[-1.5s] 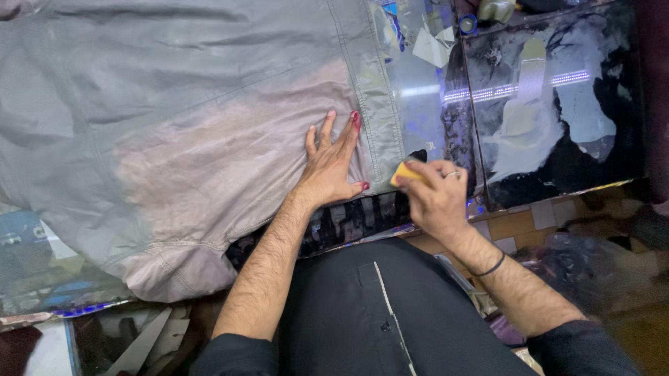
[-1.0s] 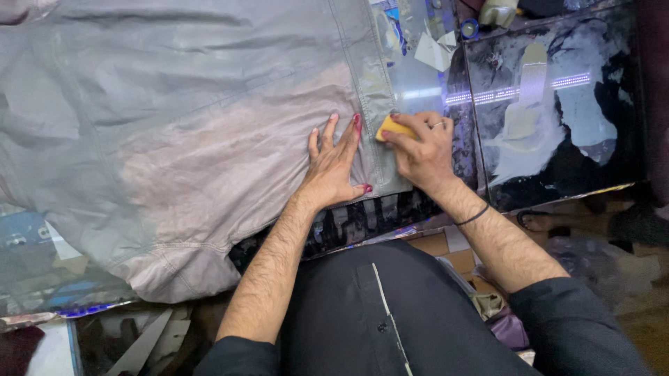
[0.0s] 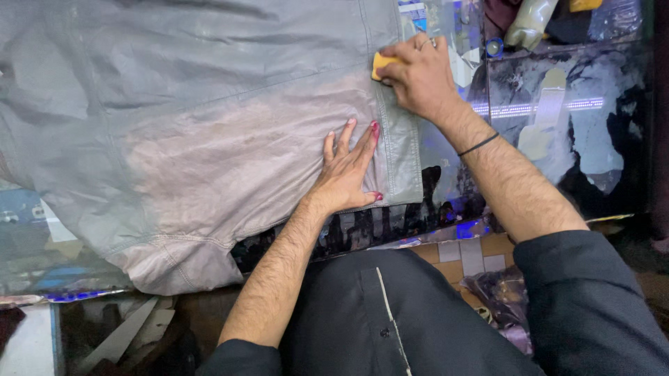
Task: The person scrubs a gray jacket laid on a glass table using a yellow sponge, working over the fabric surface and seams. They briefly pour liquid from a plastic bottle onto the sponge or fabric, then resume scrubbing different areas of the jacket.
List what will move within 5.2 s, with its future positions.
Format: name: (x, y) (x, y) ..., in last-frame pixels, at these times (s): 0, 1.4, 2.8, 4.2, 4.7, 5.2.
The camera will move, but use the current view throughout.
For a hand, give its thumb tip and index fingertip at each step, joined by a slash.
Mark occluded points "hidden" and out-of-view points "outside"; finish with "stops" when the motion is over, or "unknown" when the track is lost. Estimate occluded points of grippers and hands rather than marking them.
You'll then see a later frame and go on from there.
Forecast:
yellow sponge: (385, 66) (427, 208) (521, 134) hidden (511, 198) (519, 190)
left hand: (375, 201)/(374, 126) (377, 202)/(377, 128) (334, 208)/(331, 166) (236, 253)/(229, 229) (268, 176)/(254, 126) (342, 149)/(341, 115)
right hand: (394, 80)/(388, 77) (432, 218)/(423, 212) (500, 142)/(517, 131) (433, 187)/(441, 177) (439, 187)/(445, 183) (504, 185)/(524, 174)

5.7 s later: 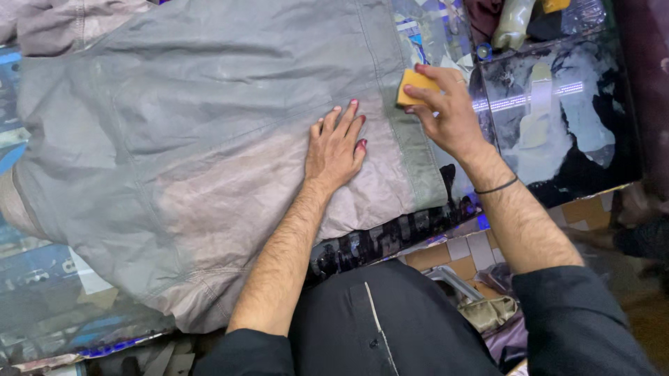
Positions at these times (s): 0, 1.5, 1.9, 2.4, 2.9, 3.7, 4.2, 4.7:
yellow sponge: (416, 89) (566, 127) (550, 141) (543, 143) (414, 134) (367, 104) (407, 131) (363, 101)
left hand: (363, 146)/(362, 118) (368, 144)/(368, 118) (367, 142)/(368, 118) (369, 151)/(372, 129) (366, 156)/(362, 132) (355, 154)/(352, 128) (357, 152)/(355, 129) (357, 159)/(347, 138)
right hand: (408, 118)/(405, 99) (550, 135)/(562, 124) (542, 142)/(547, 135) (537, 153)/(544, 143) (415, 155)/(408, 143) (381, 115)/(369, 110) (416, 144)/(403, 139) (375, 112)/(363, 108)

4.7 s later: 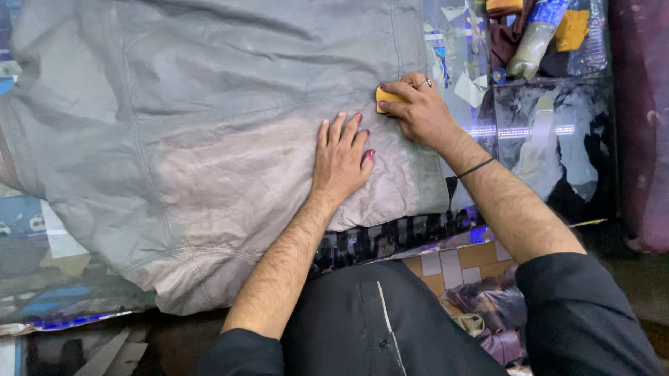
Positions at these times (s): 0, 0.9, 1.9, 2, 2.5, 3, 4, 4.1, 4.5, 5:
yellow sponge: (388, 99) (405, 151) (411, 194) (414, 200) (416, 211) (461, 195) (440, 186) (470, 183) (443, 186) (419, 131)
left hand: (371, 156)/(365, 133) (383, 190)/(378, 145) (384, 203)/(377, 161) (384, 205)/(379, 163) (384, 203)/(379, 161) (385, 202)/(384, 165) (387, 205)/(386, 165) (387, 204)/(386, 166) (383, 186)/(385, 153) (384, 187)/(385, 154)
right hand: (396, 113)/(386, 106) (414, 164)/(402, 154) (423, 203)/(410, 198) (423, 208)/(410, 204) (422, 226)/(410, 212) (448, 207)/(447, 197) (446, 201)/(434, 190) (459, 198)/(457, 186) (435, 203)/(428, 189) (414, 144)/(412, 139)

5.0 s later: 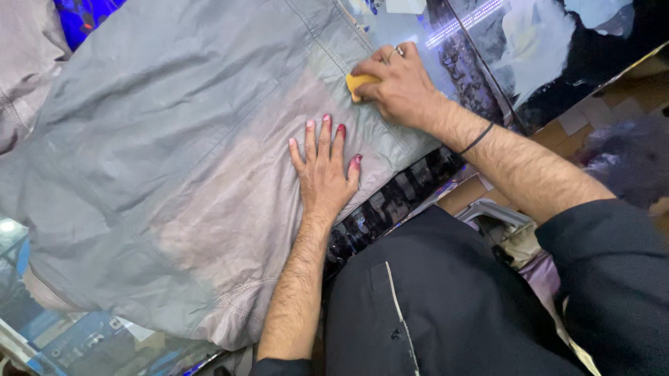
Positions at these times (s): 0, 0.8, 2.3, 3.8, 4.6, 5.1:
yellow sponge: (361, 86) (327, 34) (467, 91) (519, 56) (517, 65) (517, 65)
gray jacket: (193, 162) (193, 162) (193, 162) (193, 162) (211, 159) (210, 163)
left hand: (357, 161)/(340, 128) (353, 157)/(339, 129) (334, 140)/(324, 115) (257, 211)/(239, 188) outside (26, 131)/(5, 131)
right hand: (363, 102)/(358, 98) (336, 52)/(327, 53) (466, 115)/(465, 103) (501, 75)/(528, 44) (432, 137)/(443, 113) (421, 134)/(433, 112)

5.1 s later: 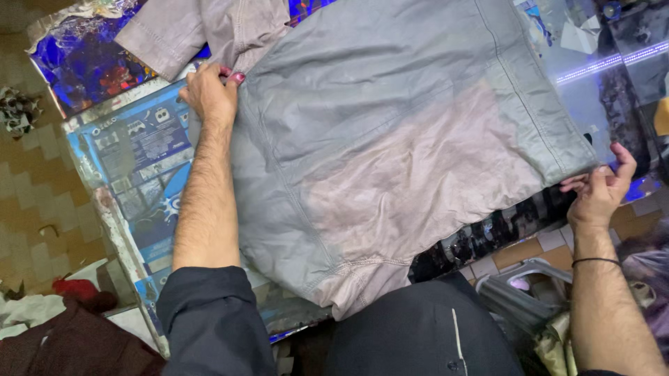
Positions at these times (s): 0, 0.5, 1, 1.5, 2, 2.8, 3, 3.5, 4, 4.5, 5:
yellow sponge: (663, 116) (663, 116) (663, 116) (663, 116) (663, 116) (665, 111) (658, 137) (571, 174) (513, 109) (486, 84) (482, 93)
gray jacket: (361, 141) (360, 142) (362, 110) (368, 109) (368, 120) (360, 131) stops
left hand: (241, 71)/(227, 67) (219, 49)/(211, 47) (242, 18)/(235, 15) (334, 169)/(331, 138) (407, 292)/(418, 240) (482, 188)/(476, 144) (485, 198)/(478, 155) (500, 207)/(495, 161) (454, 145)/(441, 108) (454, 146)/(438, 105) (448, 149)/(434, 111)
right hand: (600, 150)/(615, 134) (579, 156)/(605, 133) (577, 127)/(610, 108) (584, 139)/(613, 121) (589, 155)/(614, 137) (667, 115)/outside outside (601, 177)/(616, 157) (508, 127)/(516, 105) (483, 91)/(477, 82) (483, 102)/(478, 92)

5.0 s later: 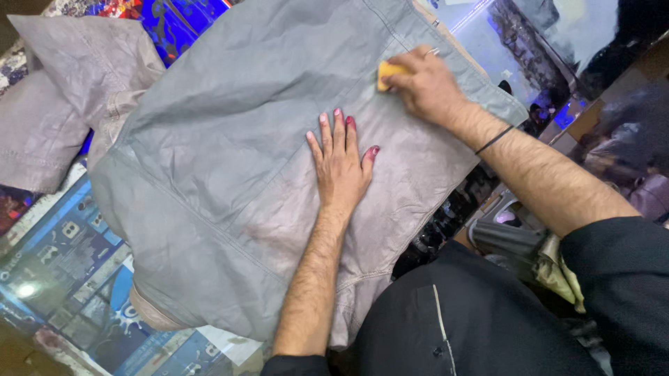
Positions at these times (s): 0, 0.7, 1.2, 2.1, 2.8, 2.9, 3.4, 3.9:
yellow sponge: (391, 76) (352, 100) (398, 48) (327, 143) (393, 55) (362, 85) (422, 83) outside
left hand: (376, 152)/(347, 119) (360, 173)/(314, 135) (360, 172)/(315, 135) (350, 184)/(293, 143) (351, 183)/(297, 140) (351, 183)/(299, 139) (351, 182)/(307, 139) (373, 175)/(331, 163)
right hand: (392, 92)/(382, 84) (354, 109)/(350, 101) (390, 66)/(384, 65) (326, 149)/(318, 146) (386, 71)/(378, 63) (370, 95)/(367, 84) (433, 93)/(428, 87) outside

